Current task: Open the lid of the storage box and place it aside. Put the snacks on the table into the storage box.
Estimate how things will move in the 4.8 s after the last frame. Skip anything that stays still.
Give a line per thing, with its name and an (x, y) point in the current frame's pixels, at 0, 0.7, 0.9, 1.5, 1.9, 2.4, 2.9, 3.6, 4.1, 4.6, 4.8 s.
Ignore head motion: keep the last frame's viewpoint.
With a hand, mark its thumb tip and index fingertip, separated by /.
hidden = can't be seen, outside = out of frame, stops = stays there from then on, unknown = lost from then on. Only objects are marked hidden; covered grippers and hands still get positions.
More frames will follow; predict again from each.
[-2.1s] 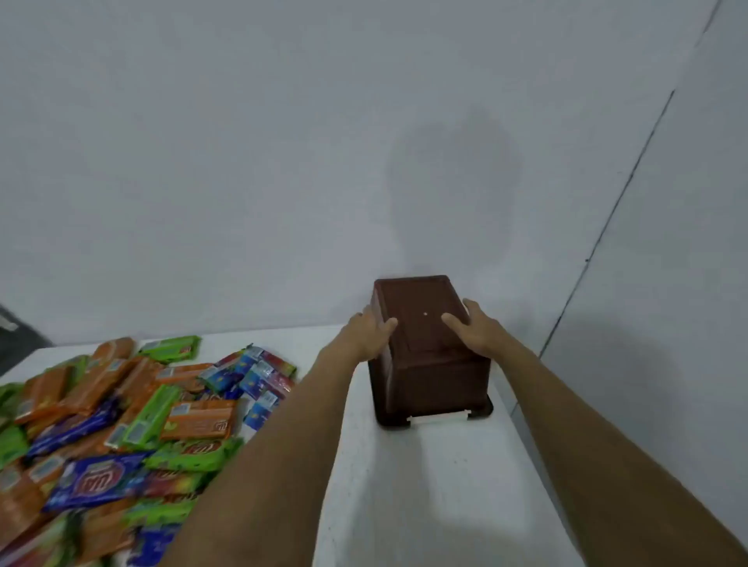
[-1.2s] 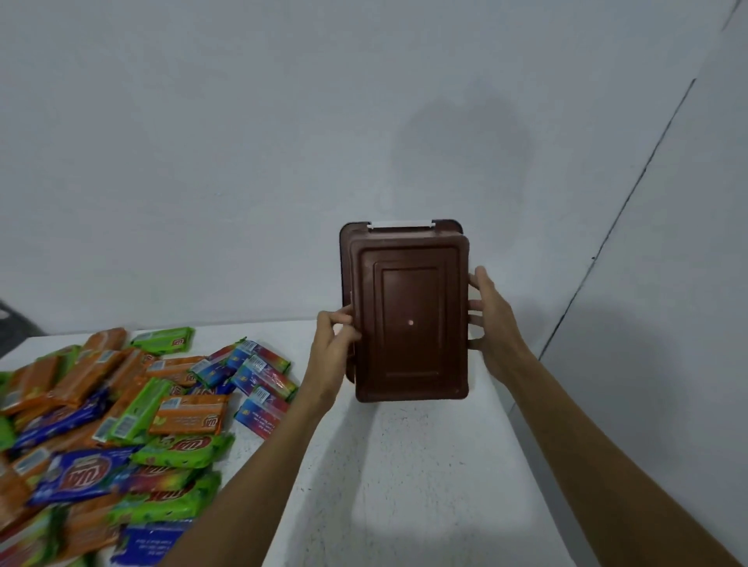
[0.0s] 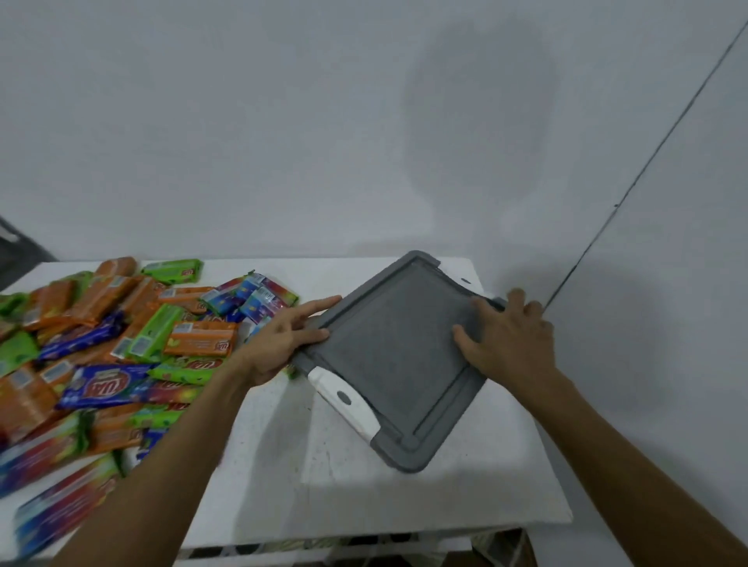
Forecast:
brown plastic storage box: (397, 374) hidden hidden hidden (381, 407) stops
gray plastic box lid: (397, 357) (377, 401) (374, 401) (376, 400) (376, 334) (383, 222) (377, 221) stops
rainbow snack packet: (263, 307) (263, 307) (263, 307) (263, 307) (263, 307) (263, 307) (263, 307) (263, 307) (263, 307) (274, 286) (282, 275)
left hand: (330, 332)/(344, 302) (281, 365)/(262, 351) (259, 361)/(260, 390) (270, 375)/(260, 365) (245, 323)/(245, 310) (287, 240)/(284, 226) (309, 223)/(300, 221) (242, 268)/(238, 266) (204, 321)/(206, 289) (203, 352)/(217, 308) (208, 351)/(228, 309)
right hand: (457, 325)/(479, 301) (461, 373)/(470, 362) (491, 370)/(486, 401) (475, 375)/(478, 374) (508, 317)/(498, 306) (475, 229)/(486, 209) (443, 226)/(444, 219) (366, 253)/(367, 244) (243, 319)/(243, 293) (258, 298)/(256, 267) (275, 279)/(279, 253)

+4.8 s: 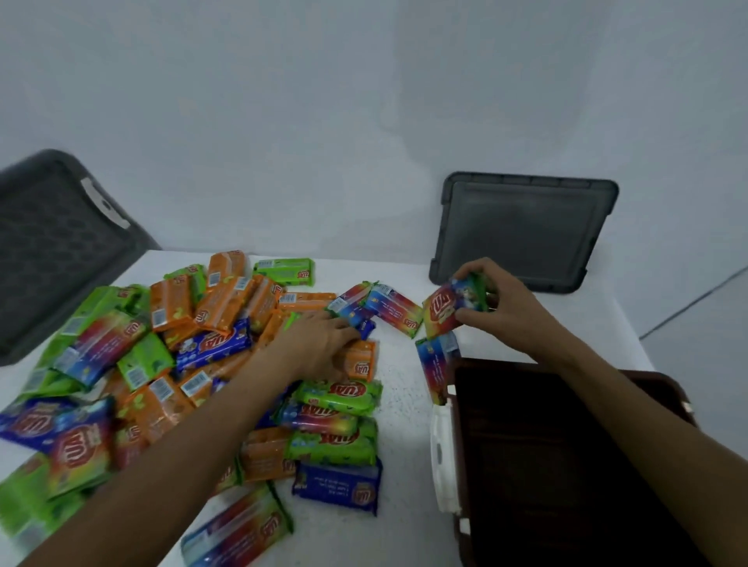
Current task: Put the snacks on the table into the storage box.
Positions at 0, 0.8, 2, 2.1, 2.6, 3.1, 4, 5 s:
rainbow snack packet: (455, 304) (541, 432) (485, 430) stops
orange snack packet: (354, 361) (442, 366) (591, 439) (576, 433) (553, 434) stops
rainbow snack packet: (394, 309) (394, 309) (394, 309) (394, 309) (394, 309) (390, 308) (515, 305) (555, 420)
rainbow snack packet: (351, 302) (351, 302) (351, 302) (351, 302) (351, 302) (355, 299) (383, 309) (454, 380)
left hand: (351, 374)/(364, 326) (428, 397)/(412, 344) (504, 424)/(490, 369) (492, 416)/(481, 368) (480, 409)/(479, 374) (362, 313)/(350, 288) (409, 331)/(387, 268) (468, 412)/(434, 362)
right hand: (454, 310)/(458, 280) (569, 438)/(553, 402) (621, 447)/(606, 423) (605, 451)/(591, 422) (570, 419)/(569, 412) (407, 325)/(410, 304) (540, 310)/(545, 282) (568, 426)/(579, 416)

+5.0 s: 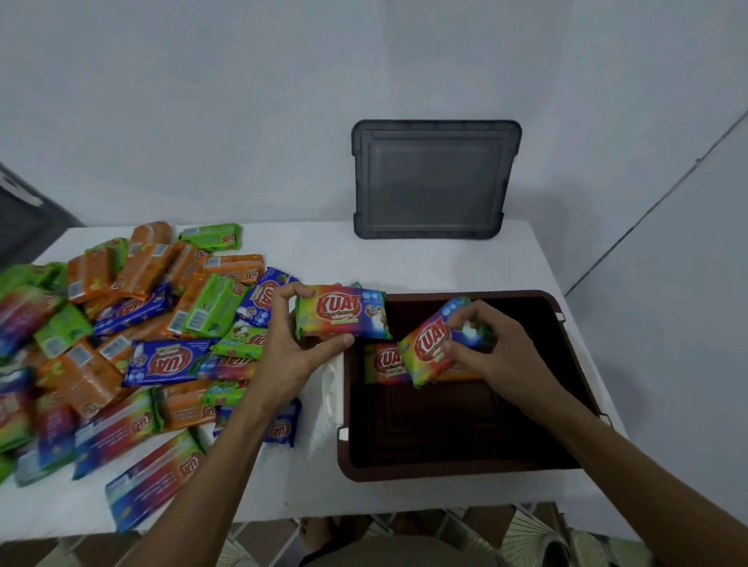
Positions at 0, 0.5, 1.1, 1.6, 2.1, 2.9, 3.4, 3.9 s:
rainbow snack packet: (442, 341) (397, 360) stops
rainbow snack packet: (342, 312) (343, 314) (411, 314) (470, 352) (459, 359) stops
rainbow snack packet: (351, 292) (351, 292) (351, 292) (351, 292) (351, 292) (345, 292) (388, 249) (420, 339)
blue snack packet: (267, 296) (267, 296) (267, 296) (267, 296) (267, 296) (280, 286) (286, 251) (331, 292)
left hand: (349, 337)/(314, 294) (350, 340)/(316, 298) (415, 345)/(391, 292) (380, 343)/(377, 304) (324, 314)/(327, 298) (296, 297)/(279, 259) (278, 242)/(265, 241) (315, 292)/(310, 272)
right hand: (444, 342)/(453, 332) (420, 355)/(411, 339) (455, 317)/(444, 300) (487, 345)/(483, 337) (407, 288)/(413, 297) (327, 280)/(334, 264) (405, 265)/(395, 232) (449, 351)/(427, 317)

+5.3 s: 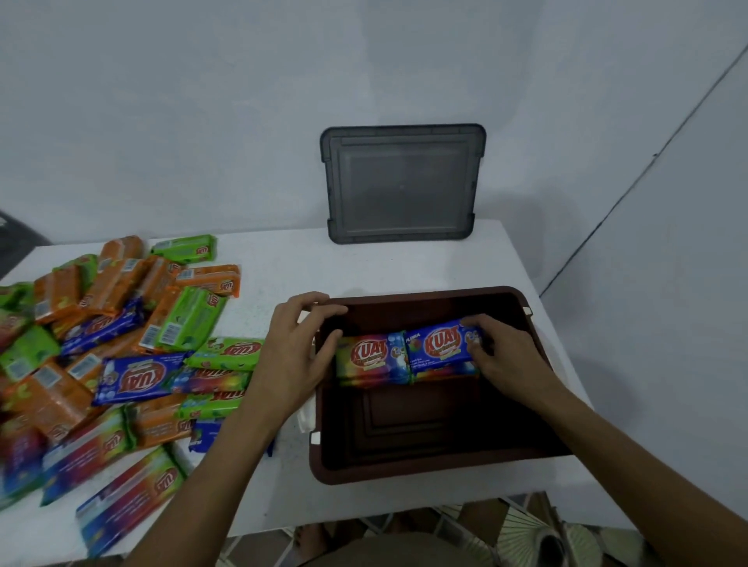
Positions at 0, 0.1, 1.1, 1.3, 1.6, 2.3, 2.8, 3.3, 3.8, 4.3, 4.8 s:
blue snack packet: (443, 345) (443, 348) (415, 356) (415, 356) (415, 356) (415, 356) (415, 356) (415, 356) (415, 356) (415, 356) hidden
green snack packet: (227, 353) (227, 353) (212, 356) (215, 355) (221, 347) (340, 330) (373, 341) (369, 351) (367, 356) stops
rainbow snack packet: (212, 380) (212, 380) (212, 380) (206, 383) (207, 377) (231, 330) (276, 322) (295, 319) (362, 307) (458, 330) (442, 344)
left hand: (335, 332)/(339, 308) (335, 333)/(338, 310) (182, 379)/(181, 376) (189, 372)/(179, 373) (190, 363)/(179, 355) (236, 350)/(218, 288) (284, 344)/(276, 299) (305, 342)/(293, 300) (328, 338)/(340, 305) (324, 353)/(333, 326) (322, 357)/(330, 335)
right hand: (467, 342)/(463, 322) (461, 349)/(463, 325) (221, 359)/(217, 340) (226, 369)/(207, 347) (220, 373)/(199, 322) (343, 306)/(366, 286) (397, 337)/(381, 315) (387, 345)/(376, 317) (388, 316)/(385, 297) (490, 307)/(480, 302) (461, 332)/(458, 317)

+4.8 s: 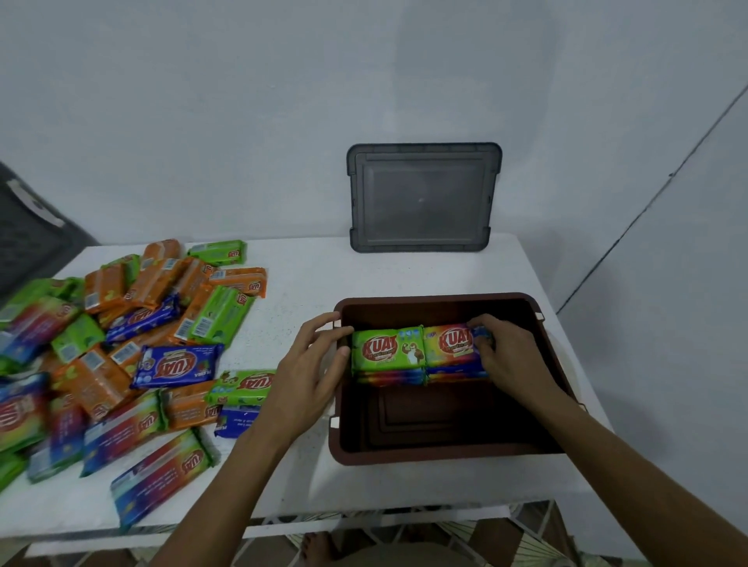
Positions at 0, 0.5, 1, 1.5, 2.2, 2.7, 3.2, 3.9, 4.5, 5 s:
green snack packet: (243, 387) (243, 387) (229, 392) (232, 384) (384, 320) (392, 336) (388, 344) stops
rainbow snack packet: (123, 431) (123, 431) (160, 415) (150, 410) (270, 320) (331, 328) (336, 323) (467, 338) (451, 344) (458, 339)
rainbow snack packet: (161, 477) (161, 477) (161, 477) (161, 477) (161, 477) (161, 477) (161, 477) (161, 477) (161, 477) (186, 460)
left hand: (344, 349)/(351, 330) (281, 391)/(294, 373) (158, 442)/(164, 403) (157, 429)/(163, 381) (254, 329)/(241, 297) (315, 338)/(303, 311) (320, 332)/(307, 305) (356, 356)/(357, 333) (345, 363)/(348, 330) (191, 482)/(190, 446)
right hand: (476, 335)/(472, 321) (378, 336)/(371, 307) (232, 405)/(210, 370) (214, 404)/(203, 356) (391, 300)/(389, 301) (406, 337)/(394, 322) (415, 323)/(412, 311) (496, 334)/(488, 314) (454, 347)/(457, 309) (235, 432)/(222, 395)

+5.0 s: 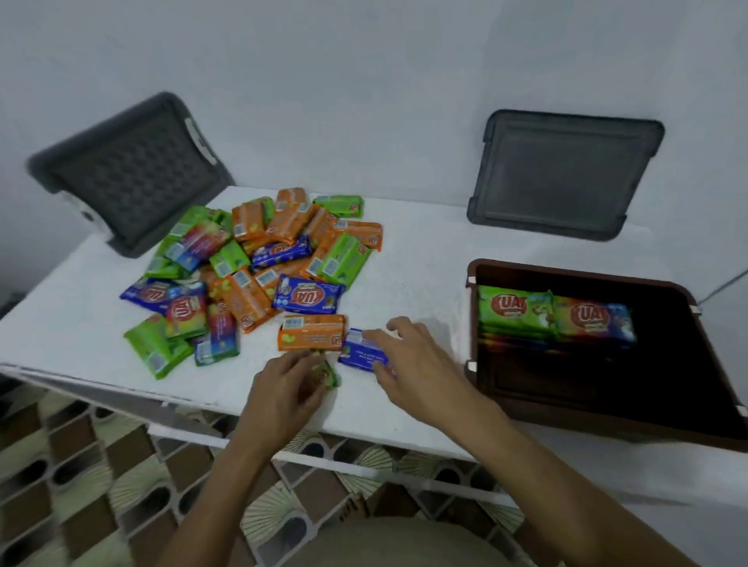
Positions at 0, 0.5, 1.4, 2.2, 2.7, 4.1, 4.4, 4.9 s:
blue snack packet: (366, 352) (360, 346) (549, 349) (513, 369) stops
rainbow snack packet: (320, 374) (305, 375) (465, 294) (494, 301) (590, 334) (576, 378) stops
orange snack packet: (311, 332) (311, 332) (311, 332) (311, 332) (311, 332) (311, 332) (308, 331) (335, 305)
left hand: (323, 393)/(321, 365) (321, 394)/(322, 346) (444, 302)/(438, 271) (472, 307)/(463, 276) (515, 306)/(517, 276) (288, 324)/(296, 302) (297, 312)/(306, 289) (312, 322)/(309, 283)
right hand: (377, 356)/(366, 323) (354, 361)/(340, 316) (573, 353)/(564, 323) (537, 358)/(536, 350) (628, 337)/(609, 320) (347, 324)/(340, 299) (319, 350)/(318, 319) (343, 300)/(345, 301)

